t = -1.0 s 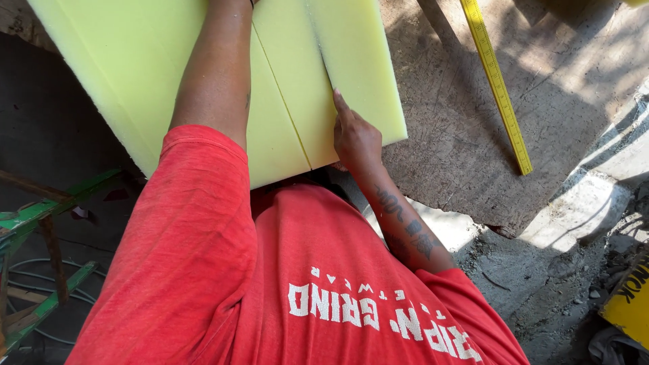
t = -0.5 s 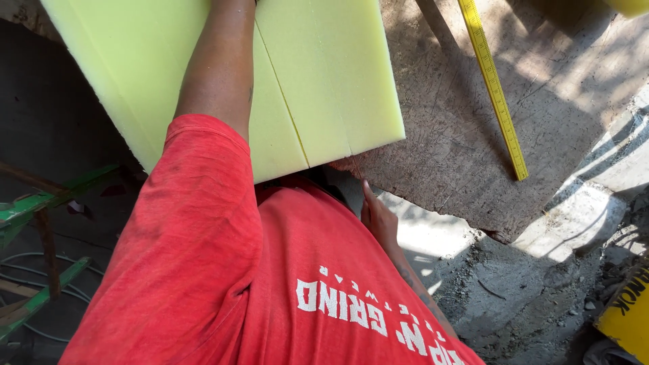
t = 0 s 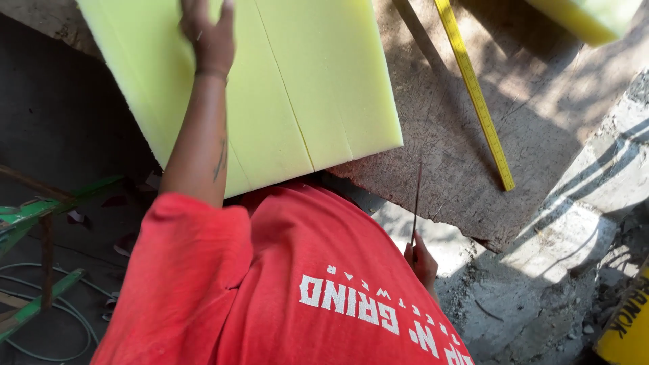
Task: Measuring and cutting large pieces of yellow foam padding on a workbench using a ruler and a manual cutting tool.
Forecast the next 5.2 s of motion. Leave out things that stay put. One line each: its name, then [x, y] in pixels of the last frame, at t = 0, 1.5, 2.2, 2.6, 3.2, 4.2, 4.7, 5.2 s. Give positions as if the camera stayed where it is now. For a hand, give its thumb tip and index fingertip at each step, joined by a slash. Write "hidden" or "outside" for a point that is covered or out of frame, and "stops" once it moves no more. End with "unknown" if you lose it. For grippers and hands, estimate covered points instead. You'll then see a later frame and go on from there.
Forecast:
scored yellow foam piece: [253, 76] outside outside outside stops
long thin knife: [417, 208] [415, 96] [331, 42] [358, 88] outside [537, 85] hidden hidden
long yellow ruler: [471, 81] [471, 81] [471, 81] [471, 81] [471, 81] [453, 57] outside outside
large yellow foam sheet: [586, 16] [586, 16] [586, 16] [586, 16] outside [323, 13] outside [342, 4]
left hand: [226, 2]/outside outside outside outside outside [108, 79]/[111, 60] [62, 11]/[48, 18] [107, 7]/[103, 29]
right hand: [409, 246]/[417, 232] [401, 140]/[411, 122] [319, 78]/[325, 68] [342, 112]/[343, 109] [432, 42]/[472, 23] [551, 129]/[573, 106] unknown

